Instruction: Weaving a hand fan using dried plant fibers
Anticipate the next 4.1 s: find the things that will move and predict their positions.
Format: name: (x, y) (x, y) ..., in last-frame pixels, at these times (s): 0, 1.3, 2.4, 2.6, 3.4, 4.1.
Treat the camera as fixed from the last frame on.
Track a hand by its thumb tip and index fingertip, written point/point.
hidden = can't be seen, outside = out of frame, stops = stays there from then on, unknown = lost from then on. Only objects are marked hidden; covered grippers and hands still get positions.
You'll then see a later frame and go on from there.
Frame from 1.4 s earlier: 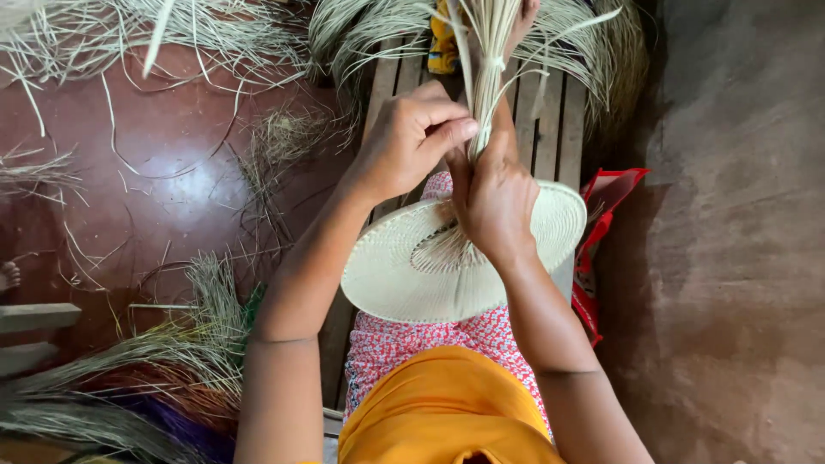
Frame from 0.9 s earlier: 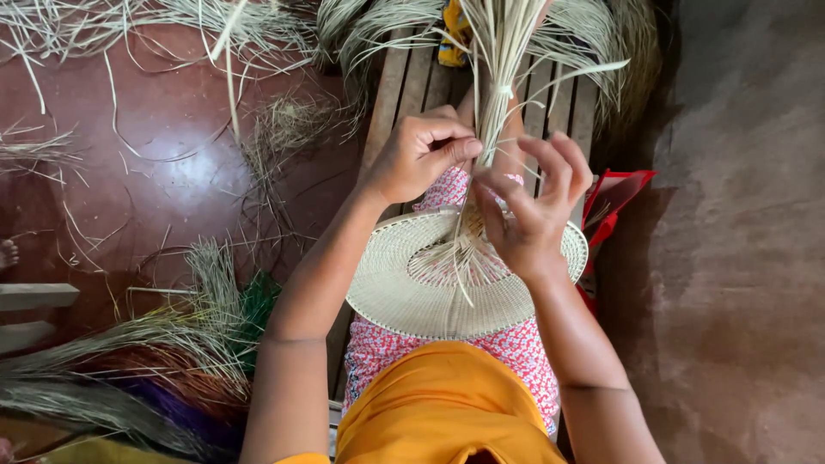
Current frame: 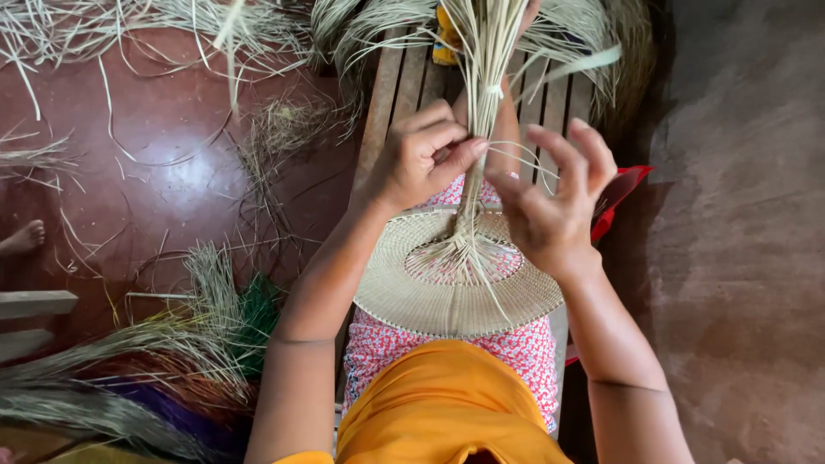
woven straw hand fan: (464, 229) (477, 246) (487, 241) (461, 217) (459, 193) (458, 201)
left hand: (482, 144)/(461, 156) (497, 167)/(469, 175) (485, 140)/(464, 143) (477, 112)/(469, 120) (458, 119)/(447, 133) (453, 121)/(442, 137)
right hand: (493, 182)/(491, 179) (538, 181)/(549, 192) (445, 170)/(450, 160) (449, 134)/(460, 147) (510, 377)/(466, 346) (415, 401)/(383, 379)

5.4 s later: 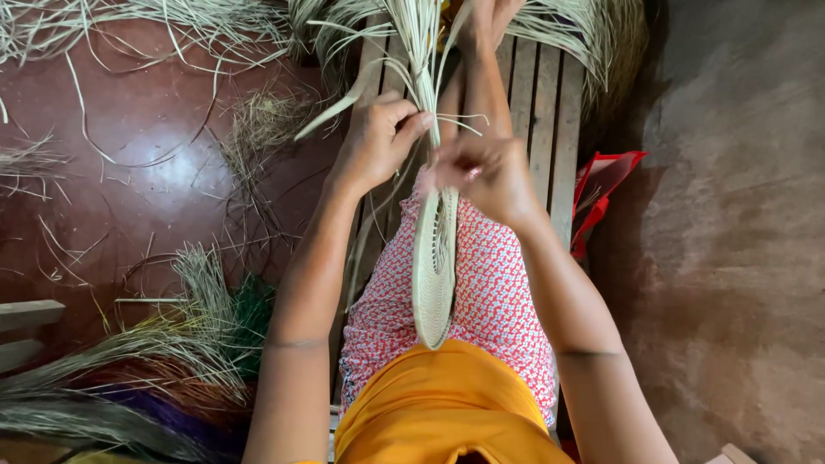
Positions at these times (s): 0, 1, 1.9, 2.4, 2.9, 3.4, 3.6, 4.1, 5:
woven straw hand fan: (438, 217) (436, 203) (435, 213) (453, 228) (502, 244) (501, 246) (508, 254) (484, 260) (450, 215)
left hand: (431, 115)/(413, 136) (431, 115)/(408, 128) (414, 122)/(387, 146) (451, 128)/(440, 137) (538, 161)/(517, 164) (529, 162)/(511, 163) (544, 177)/(519, 171) (496, 173)/(474, 177) (451, 106)/(433, 129)
right hand: (424, 187)/(429, 181) (454, 145)/(449, 133) (408, 173)/(407, 160) (430, 183)/(466, 161) (551, 159)/(575, 121) (553, 200)/(547, 196) (552, 187)/(552, 164) (444, 214)/(452, 201) (480, 111)/(493, 97)

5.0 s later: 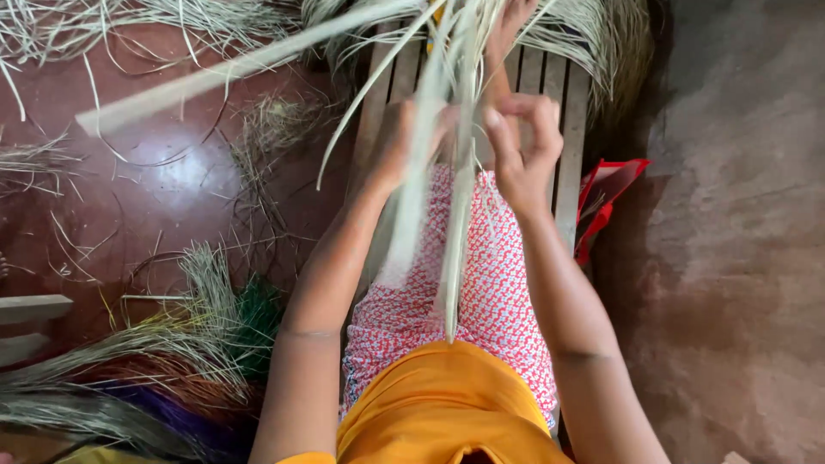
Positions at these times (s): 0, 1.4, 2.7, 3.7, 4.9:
woven straw hand fan: (459, 219) (461, 206) (455, 202) (461, 218) (464, 206)
left hand: (462, 113)/(443, 135) (461, 133)/(449, 128) (449, 123)/(434, 124) (466, 115)/(459, 127) (470, 112)/(467, 120)
right hand: (490, 117)/(504, 105) (470, 105)/(471, 121) (497, 77)/(487, 88) (448, 191)/(504, 125) (597, 161)/(583, 170)

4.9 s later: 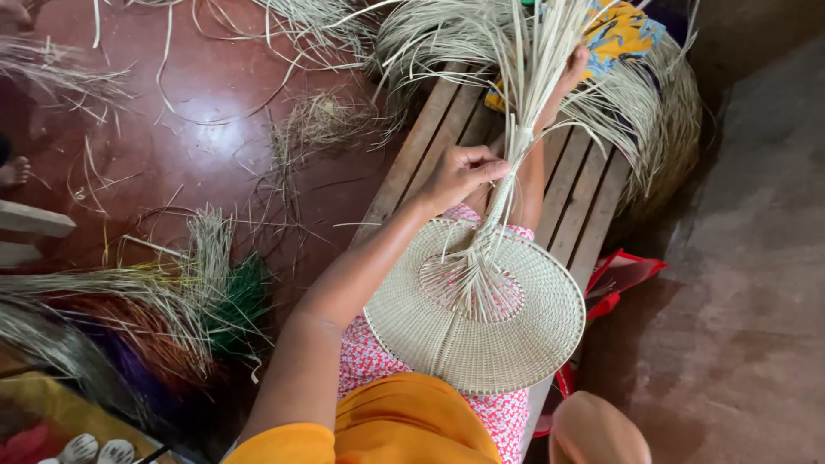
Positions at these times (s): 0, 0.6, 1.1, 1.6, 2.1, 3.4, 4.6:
woven straw hand fan: (481, 251) (463, 254) (466, 254) (466, 253) (466, 256) (477, 262) (499, 291)
left hand: (513, 165)/(508, 171) (487, 168)/(481, 174) (492, 170)/(487, 176) (491, 170)/(486, 176) (490, 171)/(484, 177) (511, 179)/(494, 187) (555, 208)/(534, 205)
right hand: (629, 254)/(612, 258) (606, 249)/(590, 278) (559, 261)/(573, 254) (544, 269)/(567, 251) (568, 253)/(567, 250) (524, 197)/(525, 210) (505, 208)/(507, 223)

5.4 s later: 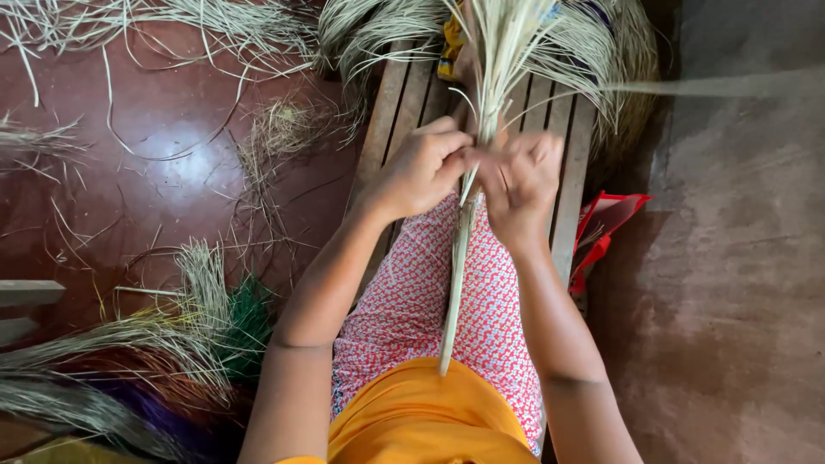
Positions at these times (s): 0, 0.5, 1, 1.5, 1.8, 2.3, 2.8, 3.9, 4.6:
woven straw hand fan: (463, 232) (456, 231) (452, 223) (448, 227) (446, 223) (433, 226) (455, 252) (480, 269) (481, 272)
left hand: (471, 152)/(468, 163) (466, 149)/(458, 160) (460, 145)/(445, 157) (461, 147)/(438, 151) (449, 144)/(437, 146) (433, 127)/(410, 123) (463, 156)/(453, 164) (507, 195)/(487, 190) (506, 193)/(473, 205)
right hand: (469, 159)/(477, 161) (474, 177)/(470, 171) (467, 143)/(485, 135) (471, 153)/(473, 173) (514, 103)/(505, 115) (416, 181)/(442, 173) (438, 205)/(474, 193) (530, 171)/(528, 174) (532, 239)/(541, 238)

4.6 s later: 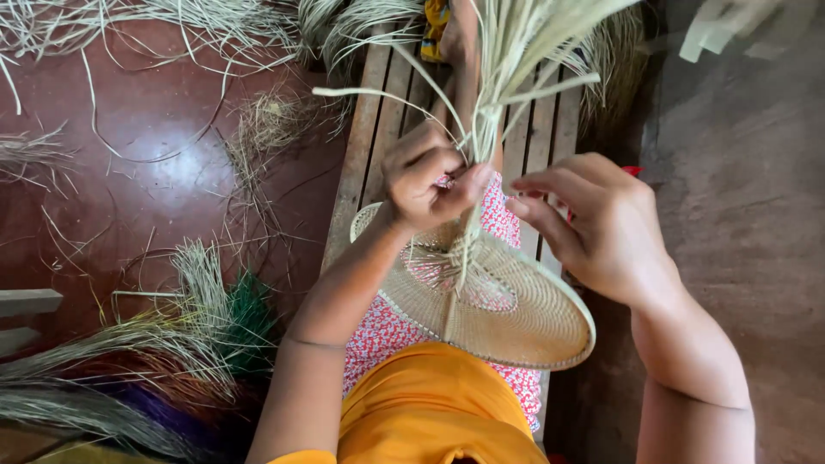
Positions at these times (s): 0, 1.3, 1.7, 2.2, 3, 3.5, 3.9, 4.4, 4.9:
woven straw hand fan: (464, 247) (450, 259) (440, 236) (434, 228) (438, 229) (424, 212) (422, 194) (416, 215) (418, 208)
left hand: (484, 165)/(453, 180) (464, 192)/(450, 175) (453, 128)/(441, 128) (403, 109)/(421, 104) (397, 113)/(392, 124) (420, 119)/(409, 129) (403, 118)/(399, 125) (396, 120)/(381, 136) (397, 123)/(379, 142)
right hand: (514, 210)/(523, 210) (432, 213)/(424, 209) (424, 137)/(427, 154) (505, 97)/(446, 39) (412, 171)/(416, 166) (423, 129)/(428, 100) (405, 88)/(404, 94) (404, 185)/(405, 186) (417, 155)/(424, 157)

